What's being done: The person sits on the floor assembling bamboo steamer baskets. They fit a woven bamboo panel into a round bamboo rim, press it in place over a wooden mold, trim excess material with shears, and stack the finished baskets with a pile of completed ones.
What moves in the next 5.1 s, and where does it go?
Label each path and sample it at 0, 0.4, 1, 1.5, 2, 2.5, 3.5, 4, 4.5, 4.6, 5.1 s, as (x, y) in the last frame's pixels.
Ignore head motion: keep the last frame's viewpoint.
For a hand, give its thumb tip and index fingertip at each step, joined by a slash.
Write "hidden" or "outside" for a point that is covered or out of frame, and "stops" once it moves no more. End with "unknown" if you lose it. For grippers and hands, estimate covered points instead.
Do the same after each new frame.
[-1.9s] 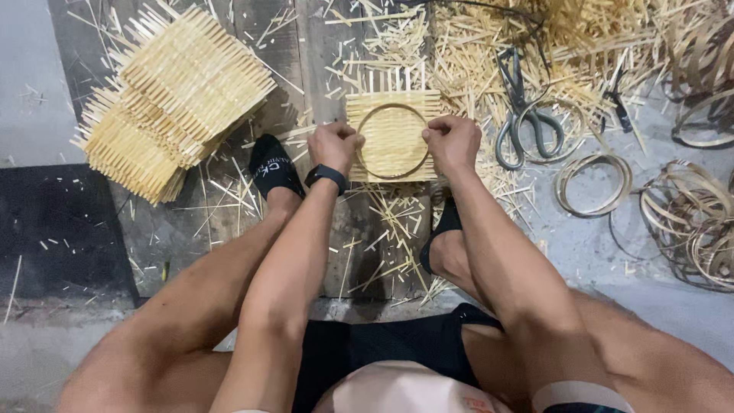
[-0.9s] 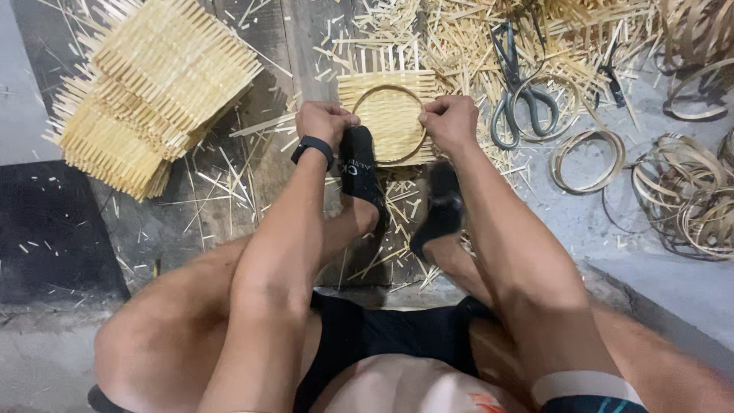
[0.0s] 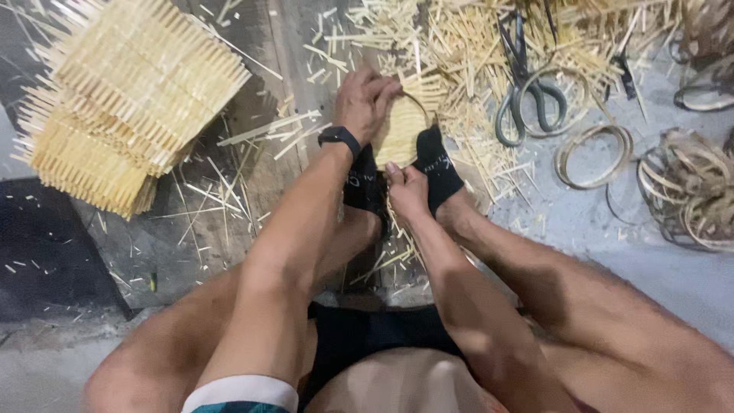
round bamboo rim: (400, 128) (394, 131) (390, 128) (383, 131) (389, 120) (394, 117) (401, 121) stops
round wooden mold: hidden hidden hidden (381, 126) (392, 116) (395, 115) (403, 121) stops
large metal shears: (524, 83) (524, 83) (524, 83) (524, 83) (524, 83) (520, 141) (465, 123) (470, 113) (470, 110) (471, 106) (462, 102)
left hand: (399, 84)/(397, 81) (401, 76)/(389, 86) (400, 99)/(384, 80) (375, 160)/(381, 147) (396, 136)/(380, 98) (411, 138)/(376, 96) (420, 143)/(398, 96) (405, 148)/(405, 101) (406, 152)/(399, 104) (407, 147)/(387, 98) (401, 150)/(392, 98)
right hand: (384, 155)/(383, 174) (417, 92)/(423, 106) (575, 43)/(590, 48) (529, 129)/(535, 119) (513, 129)/(541, 100) (496, 155)/(513, 156) (481, 135)/(498, 124) (481, 124)/(496, 111) (480, 120)/(493, 111) (474, 125)/(499, 113) (474, 120)/(496, 104)

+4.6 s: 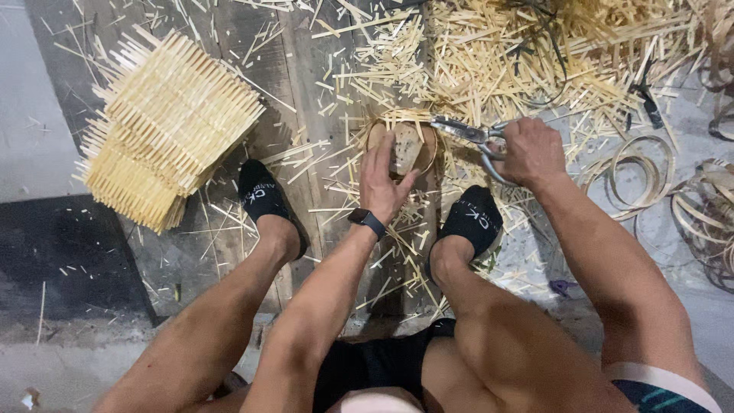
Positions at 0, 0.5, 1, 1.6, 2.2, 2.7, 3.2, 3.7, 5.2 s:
woven bamboo panel: (401, 146) (406, 149) (403, 147) (403, 154) (402, 154) (402, 155) (403, 153) (405, 156) (413, 168)
round bamboo rim: (401, 147) (406, 150) (403, 148) (403, 154) (402, 154) (402, 155) (403, 153) (405, 156) (413, 168)
round wooden mold: (404, 147) (408, 149) (404, 147) (404, 154) (402, 154) (403, 155) (404, 154) (406, 157) (412, 169)
large metal shears: (479, 137) (470, 133) (476, 134) (472, 137) (473, 138) (474, 137) (469, 137) (479, 134) (521, 117)
left hand: (414, 176)/(393, 130) (409, 179)/(399, 129) (398, 176)/(399, 130) (389, 182)/(411, 144) (419, 180)/(410, 145) (411, 191)/(418, 156) (413, 177)/(393, 134) (403, 179)/(414, 136) (389, 147)/(387, 140)
right hand: (486, 155)/(512, 143) (486, 150)/(508, 135) (486, 152)/(513, 130) (494, 149)/(506, 135) (492, 149)/(507, 135) (488, 156)/(509, 136) (478, 156)/(505, 148) (487, 157)/(514, 145) (438, 147)/(439, 150)

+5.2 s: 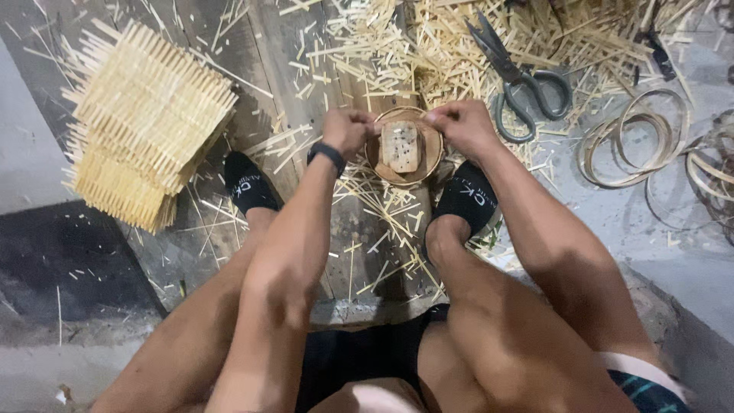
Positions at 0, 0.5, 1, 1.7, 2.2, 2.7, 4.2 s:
woven bamboo panel: (404, 146) (402, 143) (404, 146) (323, 86) hidden hidden hidden
round bamboo rim: (404, 146) (402, 143) (404, 146) (323, 86) hidden hidden hidden
round wooden mold: (403, 147) (402, 145) (430, 151) (437, 138) (405, 138) (383, 134) hidden
woven bamboo panel: (155, 94) (155, 94) (155, 94) (155, 94) (155, 94) (157, 97) (363, 134)
left hand: (378, 125)/(375, 118) (391, 166)/(392, 165) (401, 158)/(385, 134) (278, 34)/(286, 41) (382, 117)/(383, 125) (222, 106)/(209, 83) (326, 143)/(308, 128)
right hand: (428, 121)/(430, 124) (428, 152)/(435, 155) (415, 165)/(422, 151) (451, 154)/(447, 147) (429, 146)/(411, 132) (413, 139)/(411, 139) (558, 111)/(580, 101)

